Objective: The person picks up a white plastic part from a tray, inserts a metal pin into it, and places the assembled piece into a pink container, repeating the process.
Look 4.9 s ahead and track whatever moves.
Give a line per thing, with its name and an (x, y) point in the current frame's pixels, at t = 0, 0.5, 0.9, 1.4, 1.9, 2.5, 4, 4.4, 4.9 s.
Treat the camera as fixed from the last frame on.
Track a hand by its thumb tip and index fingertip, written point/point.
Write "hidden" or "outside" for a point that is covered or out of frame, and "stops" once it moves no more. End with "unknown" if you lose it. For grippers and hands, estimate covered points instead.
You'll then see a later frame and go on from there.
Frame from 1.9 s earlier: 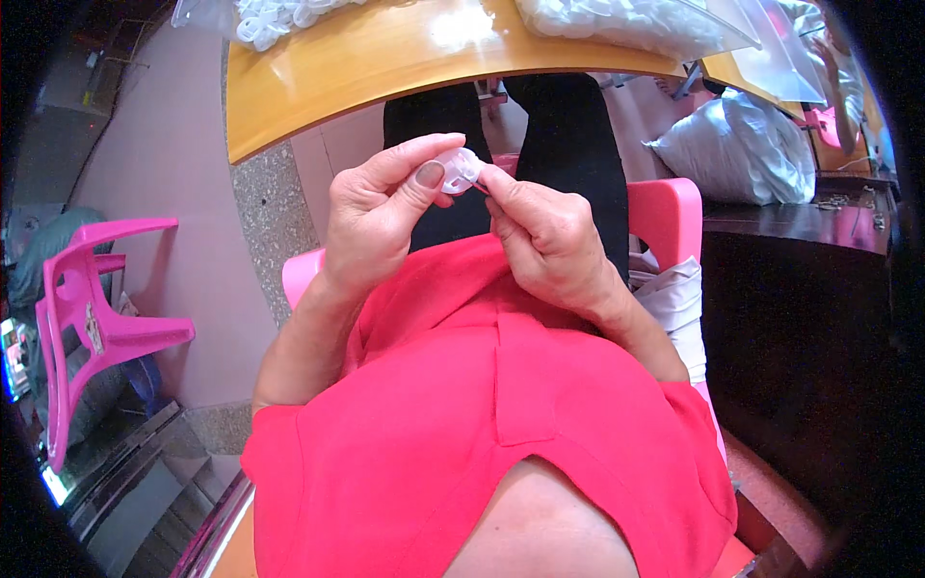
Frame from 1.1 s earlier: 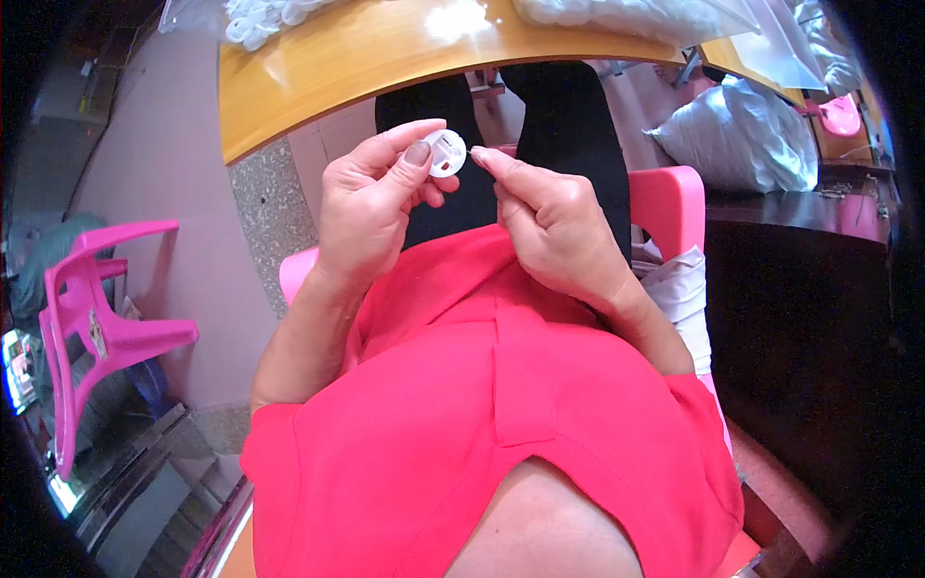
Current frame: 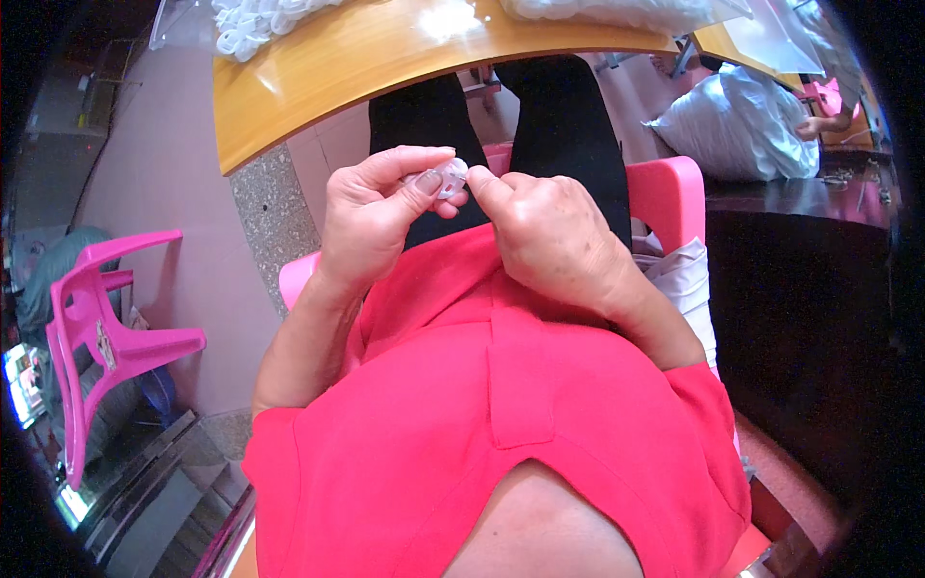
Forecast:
round white plastic part: (449, 178) (446, 166) (450, 171) (452, 190) (448, 161) (447, 162) (452, 168) (461, 179) (468, 188)
small pink-handled screwdriver: (465, 179) (464, 169) (463, 172) (466, 187) (466, 162) (463, 169) (476, 174) (474, 186) (479, 194)
left hand: (435, 177)/(451, 154) (422, 158)/(447, 141) (430, 167)/(449, 147) (436, 180)/(452, 160) (430, 163)/(442, 136) (432, 164)/(442, 140) (434, 165)/(450, 144) (444, 172)/(460, 156) (459, 179)/(468, 171)
right hand: (499, 209)/(490, 182) (512, 209)/(494, 173) (502, 210)/(497, 185) (508, 213)/(502, 194) (496, 190)/(471, 172) (489, 204)/(482, 189) (528, 211)/(505, 164) (521, 217)/(498, 174) (511, 211)/(513, 195)

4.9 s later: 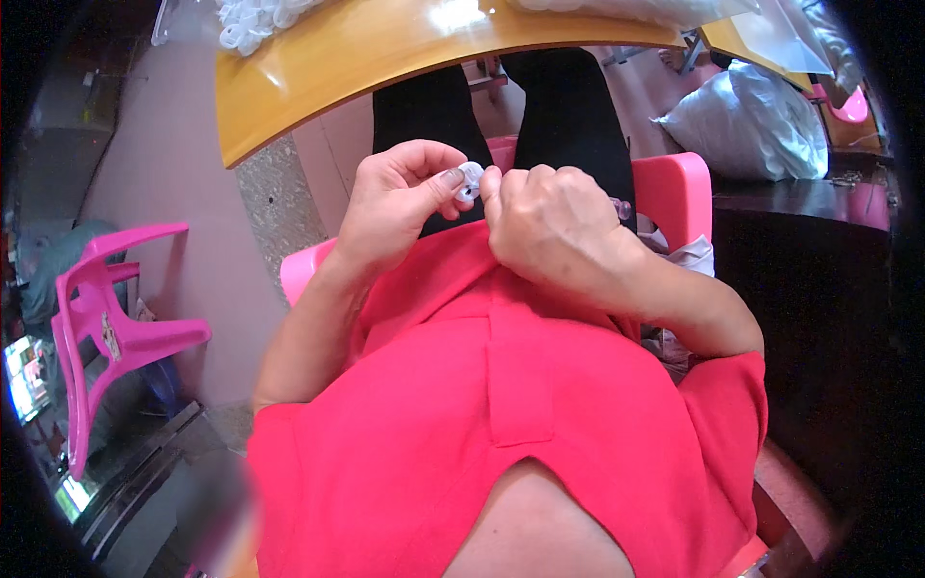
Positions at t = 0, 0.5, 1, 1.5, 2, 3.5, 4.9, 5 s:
round white plastic part: (468, 181) (457, 177) (466, 180) (469, 186) (332, 26) hidden hidden hidden
round white plastic part: hidden hidden hidden hidden hidden (474, 113) (420, 143) (424, 142)
small pink-handled screwdriver: (478, 186) (491, 172) (482, 186) (481, 192) (476, 158) (515, 84) (458, 156) (458, 166)
left hand: (459, 172)/(468, 163) (432, 159)/(457, 155) (449, 165)/(465, 160) (456, 173)/(470, 168) (305, 26)/(307, 5) (436, 101)/(465, 81) (396, 153)/(416, 112) (399, 152)/(421, 113)
right hand: (511, 204)/(514, 188) (545, 200)/(527, 171) (529, 207)/(509, 167) (516, 213)/(520, 193) (526, 188)/(517, 154) (511, 108)/(494, 86) (493, 180)/(473, 153) (491, 187)/(468, 161)

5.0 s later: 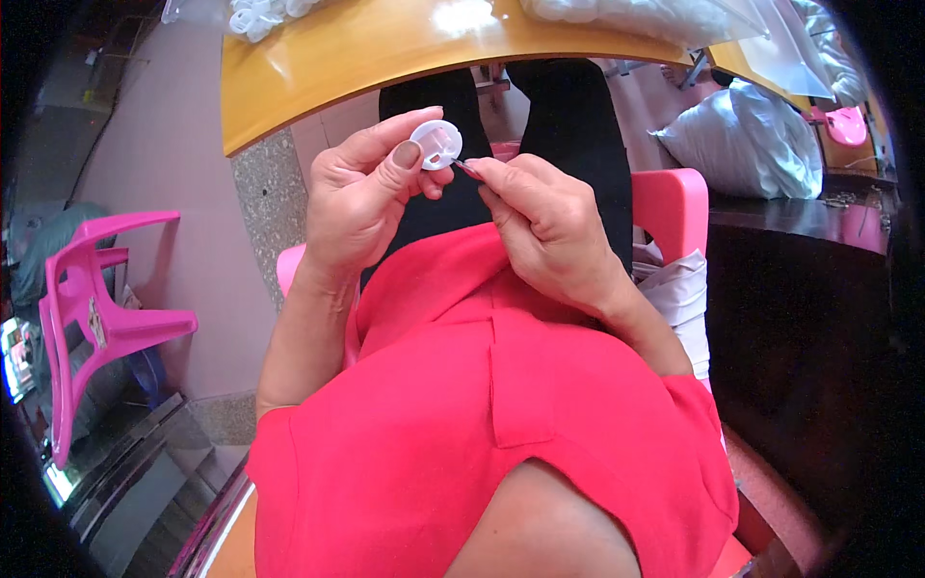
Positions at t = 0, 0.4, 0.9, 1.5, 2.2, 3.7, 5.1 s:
round white plastic part: (437, 144) (447, 153) (445, 149) (453, 151) (453, 154) (463, 181) (450, 154)
left hand: (411, 152)/(435, 114) (423, 154)/(448, 122) (421, 152)/(445, 121) (432, 155)/(449, 125) (438, 162)/(450, 130) (452, 183)/(462, 155) (446, 166)/(447, 134)
right hand: (500, 193)/(479, 167) (497, 197)/(471, 160) (493, 191)/(468, 158) (510, 197)/(486, 151) (500, 198)/(486, 156) (514, 209)/(505, 190) (483, 202)/(484, 186)

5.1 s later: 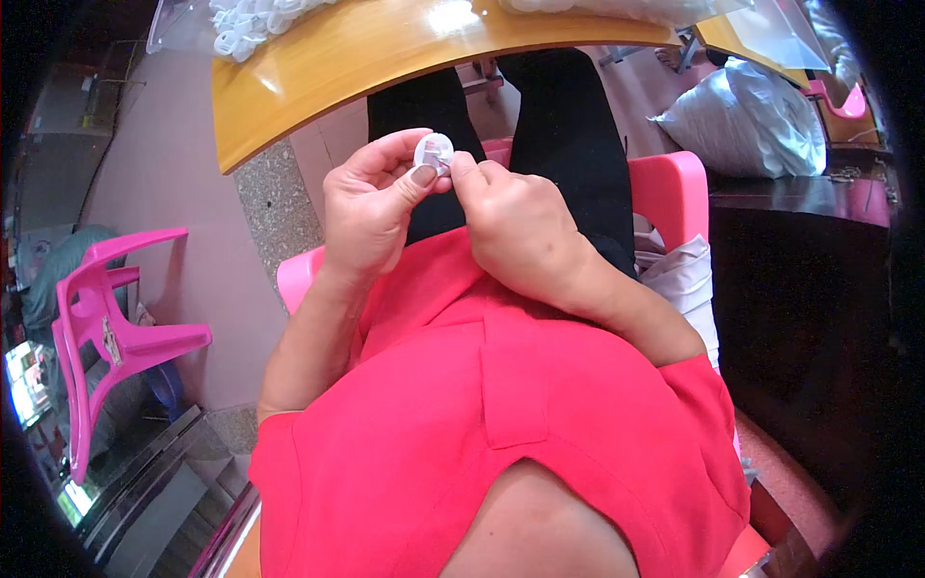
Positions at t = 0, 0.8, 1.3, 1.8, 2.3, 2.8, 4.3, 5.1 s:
round white plastic part: (434, 155) (449, 166) (450, 164) (453, 173) (452, 173) (431, 156) (450, 174) (348, 64)
small pink-handled screwdriver: (448, 163) (577, 221) (469, 170) (613, 208) (594, 199) (477, 160) (462, 181) (502, 130)
left hand: (430, 167)/(429, 136) (446, 170)/(452, 147) (437, 169)/(447, 141) (444, 181)/(453, 154) (446, 177)/(454, 157) (408, 156)/(424, 135) (432, 169)/(447, 155) (311, 58)/(319, 37)
right hand: (471, 200)/(471, 184) (482, 198)/(481, 169) (512, 200)/(511, 171) (496, 204)/(506, 191) (491, 205)/(502, 189) (531, 184)/(505, 154) (501, 204)/(494, 173) (544, 156)/(539, 149)

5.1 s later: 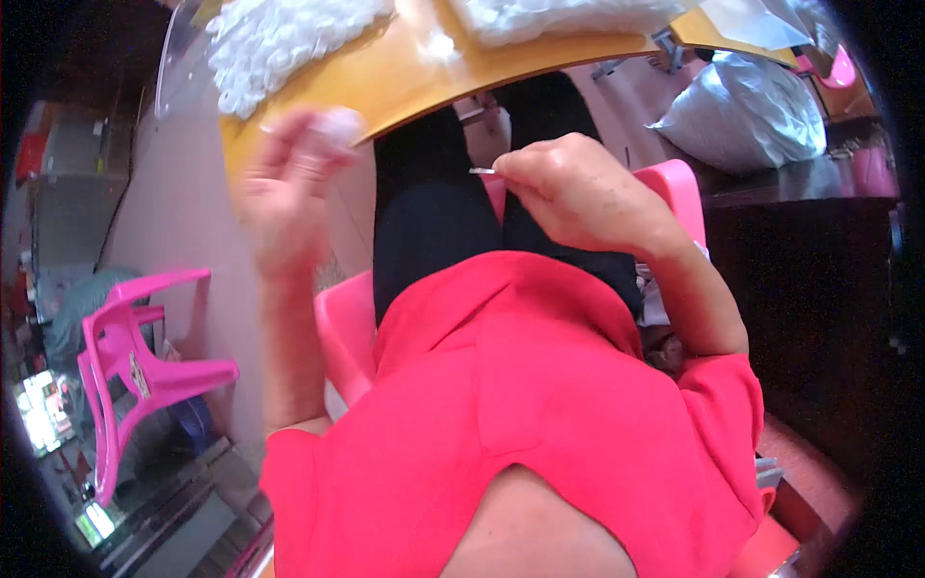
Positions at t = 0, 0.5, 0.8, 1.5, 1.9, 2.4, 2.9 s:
round white plastic part: hidden hidden hidden (506, 70) (457, 183) (402, 204) (407, 213)
small pink-handled screwdriver: (486, 171) (488, 193) (503, 173) (511, 34) (456, 154) (444, 186) (431, 220)
left hand: (305, 128)/(309, 106) outside outside (474, 69)/(473, 59) (430, 184)/(442, 154) (390, 222)/(400, 173) (398, 232)/(404, 184)
right hand: (527, 190)/(522, 184) (537, 217)/(537, 212) (553, 203)/(556, 199) (524, 100)/(523, 70) (472, 183)/(468, 179) (485, 212)/(456, 180) (468, 241)/(442, 219)

